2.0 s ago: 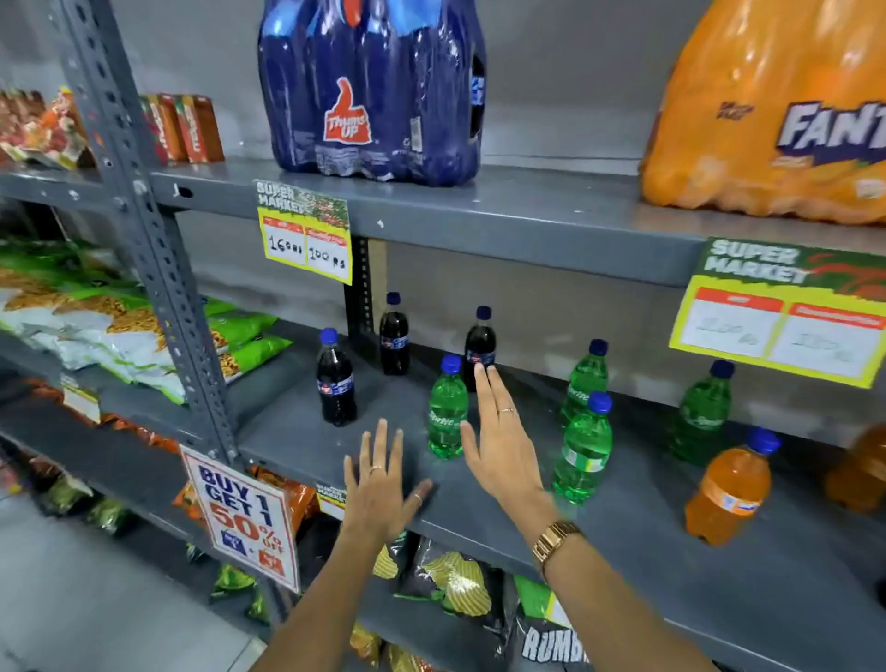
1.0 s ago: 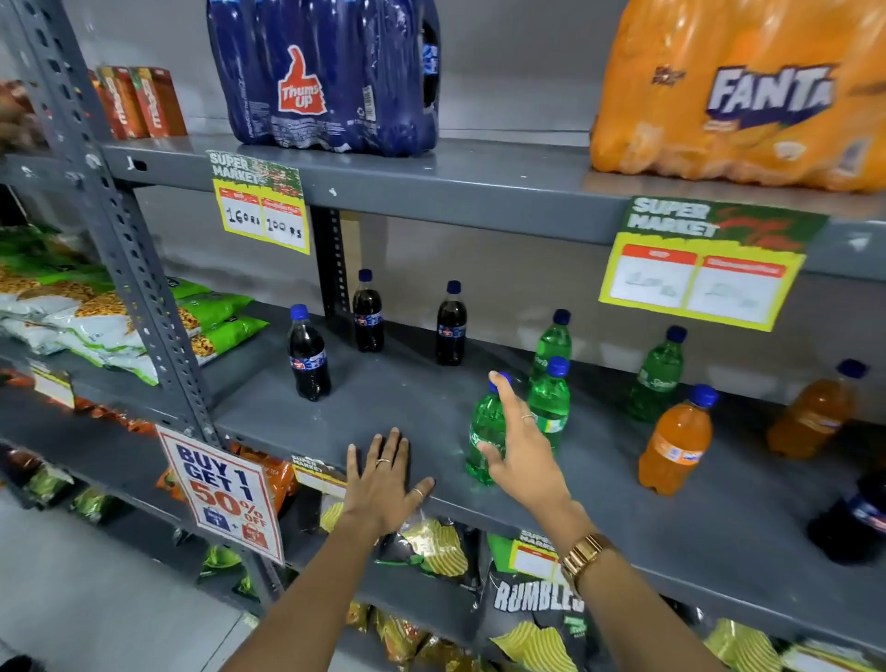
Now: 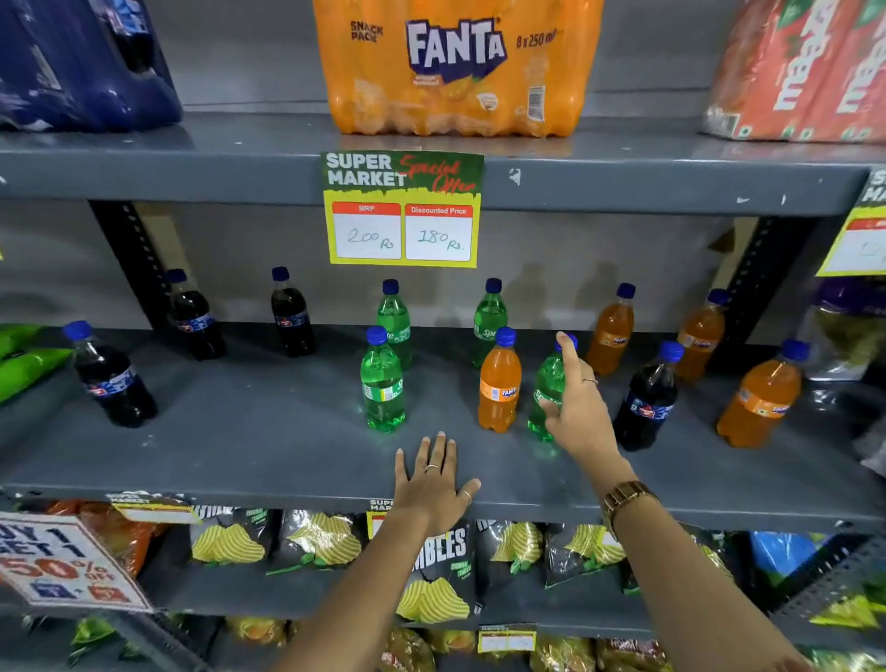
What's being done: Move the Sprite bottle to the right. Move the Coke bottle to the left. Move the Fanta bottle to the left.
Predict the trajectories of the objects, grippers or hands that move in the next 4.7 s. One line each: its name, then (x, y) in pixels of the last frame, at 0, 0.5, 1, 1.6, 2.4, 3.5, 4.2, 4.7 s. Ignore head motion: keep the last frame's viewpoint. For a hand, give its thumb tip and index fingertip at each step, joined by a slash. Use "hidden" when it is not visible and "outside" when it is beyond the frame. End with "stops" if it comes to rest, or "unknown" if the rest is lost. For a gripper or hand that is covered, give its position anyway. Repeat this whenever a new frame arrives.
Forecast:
dark cola bottle with blue cap: (648, 399) (648, 399) (638, 401) (539, 429) (306, 401) (255, 379) stops
orange Fanta bottle: (500, 382) (500, 382) (500, 382) (500, 382) (500, 382) (500, 382) (492, 385) (496, 401)
left hand: (473, 477)/(447, 435) (473, 476)/(449, 435) (474, 477)/(450, 436) (425, 474)/(415, 440) (269, 481)/(222, 428) (280, 477)/(227, 433) (378, 472)/(343, 431) (412, 477)/(379, 434)
right hand: (548, 408)/(558, 333) (543, 392)/(586, 325) (630, 388)/(679, 340) (528, 421)/(565, 364) (282, 399)/(313, 336) (266, 354)/(285, 316) (477, 370)/(508, 327) (491, 388)/(520, 332)

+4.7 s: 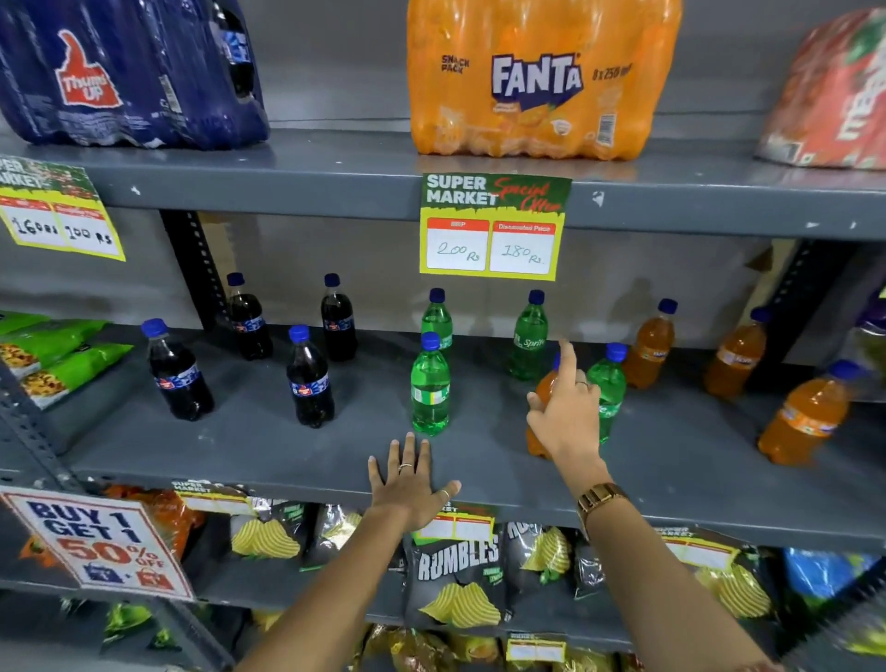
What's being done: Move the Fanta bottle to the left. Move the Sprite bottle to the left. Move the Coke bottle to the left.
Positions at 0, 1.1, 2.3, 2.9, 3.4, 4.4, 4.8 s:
green Sprite bottle: (606, 389) (606, 389) (600, 398) (598, 399) (598, 399) (540, 396) (539, 394)
orange Fanta bottle: (543, 409) (680, 405) (693, 406) stops
left hand: (459, 479)/(425, 436) (555, 489)/(525, 440) (502, 487)/(482, 444) (498, 492)/(479, 448) (500, 489)/(481, 445) (502, 490)/(482, 445) (468, 474)/(452, 440)
right hand: (539, 396)/(570, 342) (671, 391)/(716, 348) (576, 421)/(617, 405) (655, 447)/(711, 438) (651, 443)/(693, 441) (525, 433)/(541, 411) (533, 441)/(559, 422)

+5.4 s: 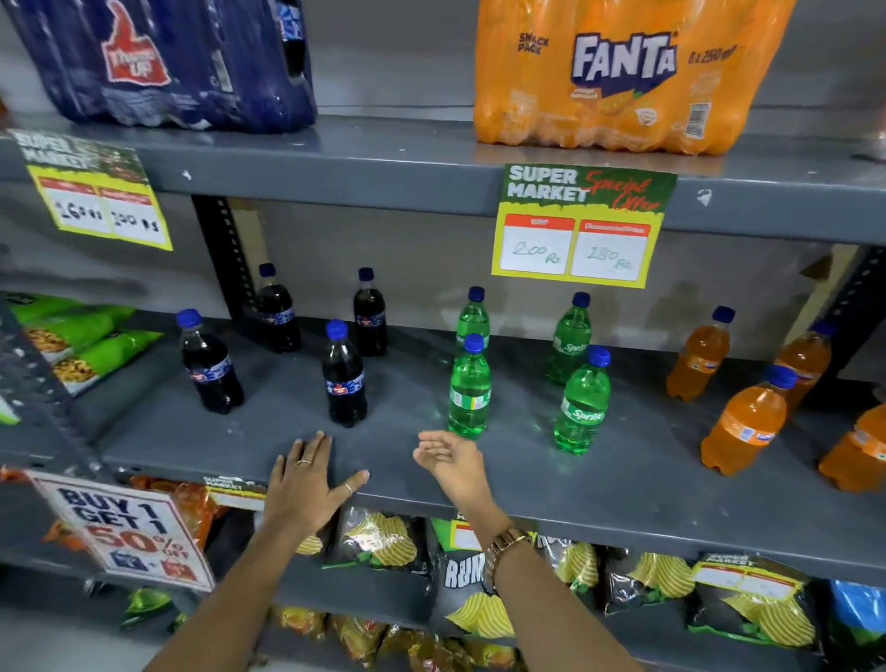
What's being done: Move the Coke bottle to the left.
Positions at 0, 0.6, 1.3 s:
dark cola bottle with blue cap: (343, 377) (344, 374) (321, 373)
left hand: (363, 469)/(323, 428) (346, 477)/(296, 418) (347, 475)/(291, 417)
right hand: (414, 455)/(418, 441) (341, 421)/(359, 395) (327, 428)/(352, 389)

